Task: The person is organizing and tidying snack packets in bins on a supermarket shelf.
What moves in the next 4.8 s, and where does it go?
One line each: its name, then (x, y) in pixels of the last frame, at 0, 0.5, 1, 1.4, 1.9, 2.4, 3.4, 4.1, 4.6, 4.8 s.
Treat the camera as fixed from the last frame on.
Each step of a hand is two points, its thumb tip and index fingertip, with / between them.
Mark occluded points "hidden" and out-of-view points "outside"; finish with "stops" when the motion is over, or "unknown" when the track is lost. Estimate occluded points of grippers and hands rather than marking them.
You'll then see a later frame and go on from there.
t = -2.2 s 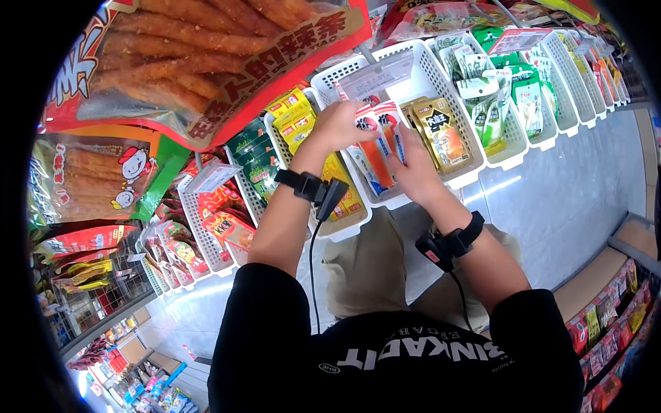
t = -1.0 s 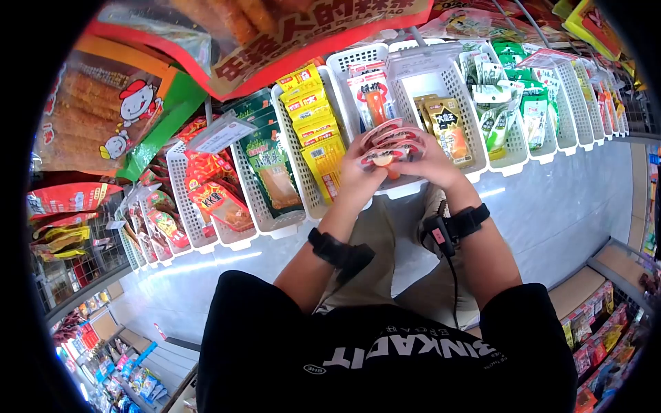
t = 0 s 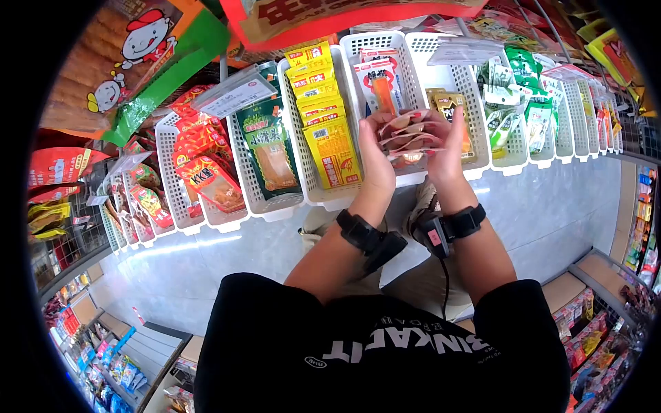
bunch of red-and-white crab stick packets: (411, 136) (408, 136) (413, 144) (410, 144) (408, 142) (407, 154) (413, 152) (412, 149) stops
red-and-white crab stick packet: (381, 89) (381, 89) (381, 89) (381, 89) (381, 89) (381, 89) (385, 96) (400, 104) (401, 112) (404, 115)
left hand: (357, 113)/(390, 112) (361, 107)/(398, 105) (383, 114)/(400, 116) (383, 102)/(407, 110) (379, 104)/(400, 106) (371, 72)/(368, 64) (375, 64)/(374, 55) (393, 98)/(392, 95) (394, 114)/(397, 102) (387, 113)/(401, 107)
right hand: (457, 103)/(409, 108) (446, 103)/(412, 106) (441, 112)/(405, 108) (437, 105)/(402, 110) (439, 104)/(409, 104) (435, 104)/(407, 117) (431, 102)/(406, 123) (439, 98)/(418, 113) (440, 98)/(428, 100) (431, 102)/(422, 95)

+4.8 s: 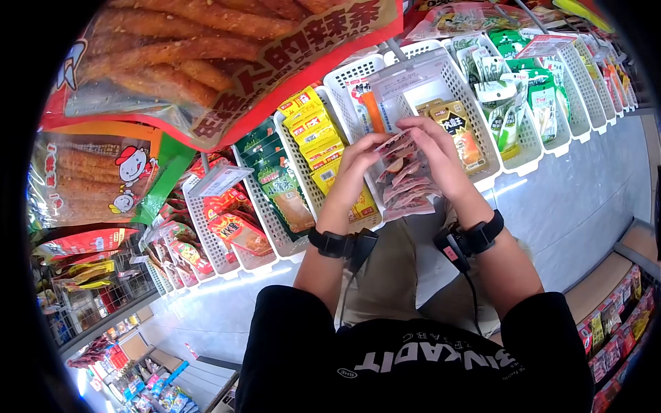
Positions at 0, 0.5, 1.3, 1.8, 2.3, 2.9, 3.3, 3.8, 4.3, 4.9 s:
bunch of red-and-white crab stick packets: (404, 178) (406, 176) (409, 174) (403, 170) (405, 168) (395, 149) (390, 139) (378, 121) (378, 120) (382, 126)
red-and-white crab stick packet: (370, 107) (373, 114) (382, 121) (389, 131) hidden hidden hidden hidden hidden hidden
left hand: (375, 149)/(390, 138) (356, 72)/(362, 77) (369, 120)/(372, 112) (371, 128)/(383, 117) (369, 126)/(390, 116) (351, 99)/(376, 93) (337, 85)/(368, 78) (327, 63)/(353, 59) (327, 57)/(333, 62) (351, 83)/(335, 81)
right hand: (411, 129)/(403, 122) (408, 128)/(406, 132) (412, 126)/(408, 132) (413, 123)/(408, 126) (425, 112)/(415, 104) (411, 91)/(390, 94) (393, 80)/(376, 89) (379, 67)/(363, 73) (375, 57)/(362, 66) (374, 85)/(376, 80)

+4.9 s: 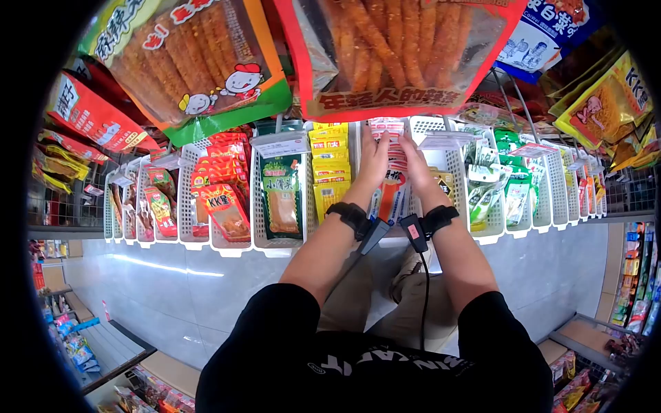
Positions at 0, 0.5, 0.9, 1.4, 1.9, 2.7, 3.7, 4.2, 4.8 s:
left hand: (386, 128)/(370, 120) (380, 144)/(376, 136) (383, 144)/(384, 142) (385, 165)/(368, 144) (395, 192)/(370, 169) (397, 199)/(367, 176) (386, 181)/(361, 159) (394, 182)/(378, 155) (395, 202)/(368, 185)
right hand: (401, 136)/(399, 134) (401, 150)/(402, 142) (403, 156)/(399, 151) (397, 160)/(402, 153) (394, 183)/(404, 172) (392, 188)/(404, 177) (398, 181)/(406, 164) (401, 185)/(407, 164) (401, 189)/(408, 191)

